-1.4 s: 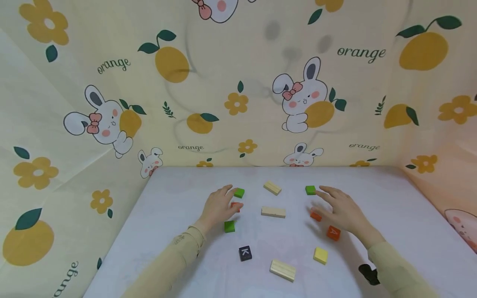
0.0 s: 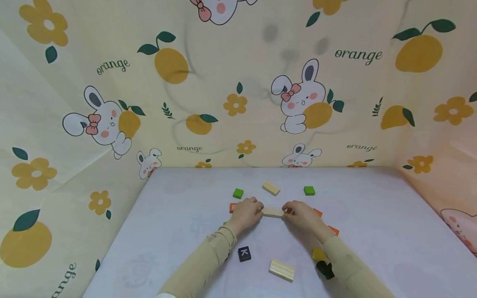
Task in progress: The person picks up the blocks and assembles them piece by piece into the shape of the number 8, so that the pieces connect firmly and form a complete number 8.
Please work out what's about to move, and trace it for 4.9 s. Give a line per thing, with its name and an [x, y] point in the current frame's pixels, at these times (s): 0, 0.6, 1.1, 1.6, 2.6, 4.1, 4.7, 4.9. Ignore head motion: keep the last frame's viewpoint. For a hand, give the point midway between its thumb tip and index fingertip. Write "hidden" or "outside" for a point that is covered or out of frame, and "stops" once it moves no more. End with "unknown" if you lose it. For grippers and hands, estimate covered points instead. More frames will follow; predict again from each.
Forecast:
plain orange block: [319, 213] hidden hidden hidden [315, 215] [308, 220] [297, 222] [297, 222]
right hand: [287, 214] [290, 212] [293, 213] [294, 214] [319, 212] [315, 224] [306, 224] [305, 224]

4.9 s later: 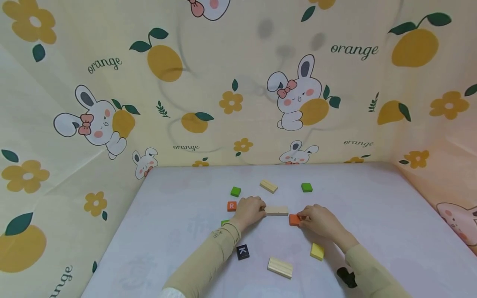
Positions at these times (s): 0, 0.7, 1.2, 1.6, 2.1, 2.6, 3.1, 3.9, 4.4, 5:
orange block with letter A: [329, 232] [329, 232] [329, 232] [329, 232] [329, 232] [329, 232] [329, 229] [326, 221] [316, 210] [296, 203]
right hand: [303, 221] [302, 220] [303, 219] [303, 220] [304, 216] [322, 219] [335, 229] [333, 223] [323, 213] [301, 205]

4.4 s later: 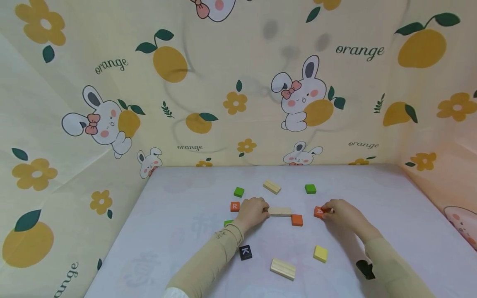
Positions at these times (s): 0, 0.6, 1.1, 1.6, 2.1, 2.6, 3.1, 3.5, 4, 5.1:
orange block with letter A: [320, 212] [299, 204] [293, 204] stops
orange block with letter R: [235, 206] [235, 206] [235, 206] [235, 206] [235, 206] [235, 206] [235, 206] [235, 207] [239, 206] [259, 205]
left hand: [273, 211] [274, 211] [273, 211] [273, 211] [271, 210] [256, 204] [237, 205] [235, 205] [239, 206] [259, 204]
right hand: [327, 215] [305, 206] [299, 204] stops

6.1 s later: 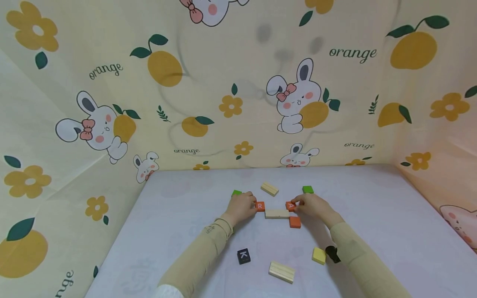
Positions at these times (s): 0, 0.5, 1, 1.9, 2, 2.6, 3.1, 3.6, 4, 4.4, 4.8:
green block: [227, 229] [227, 229] [227, 229] [227, 229] [227, 229] [227, 230] [231, 229] [243, 227] [249, 226] [257, 225] [260, 223]
left hand: [261, 206] [261, 206] [260, 206] [238, 223] [235, 225] [228, 229] [232, 228] [244, 226] [251, 224] [259, 224] [262, 222]

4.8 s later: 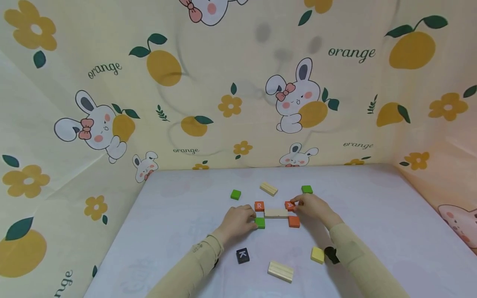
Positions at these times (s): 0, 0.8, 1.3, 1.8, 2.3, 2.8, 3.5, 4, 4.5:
yellow block: [317, 254] [317, 254] [317, 254] [317, 254] [317, 254] [317, 254] [318, 254] [315, 252] [302, 240]
right hand: [296, 206] [296, 206] [296, 207] [297, 206] [298, 207] [311, 228] [321, 254] [320, 255] [307, 242]

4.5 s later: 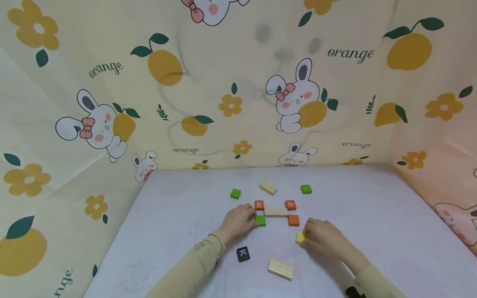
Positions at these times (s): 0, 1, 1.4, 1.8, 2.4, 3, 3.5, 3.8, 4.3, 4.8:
yellow block: [301, 238] [291, 231] stops
black block with letter K: [243, 253] [243, 253] [243, 253] [243, 253] [243, 253] [243, 253] [243, 253] [243, 253] [250, 246] [261, 237]
left hand: [262, 220] [262, 219] [261, 220] [261, 220] [262, 218] [256, 232] [250, 253] [248, 254] [253, 247] [264, 239]
right hand: [307, 240] [298, 235] stops

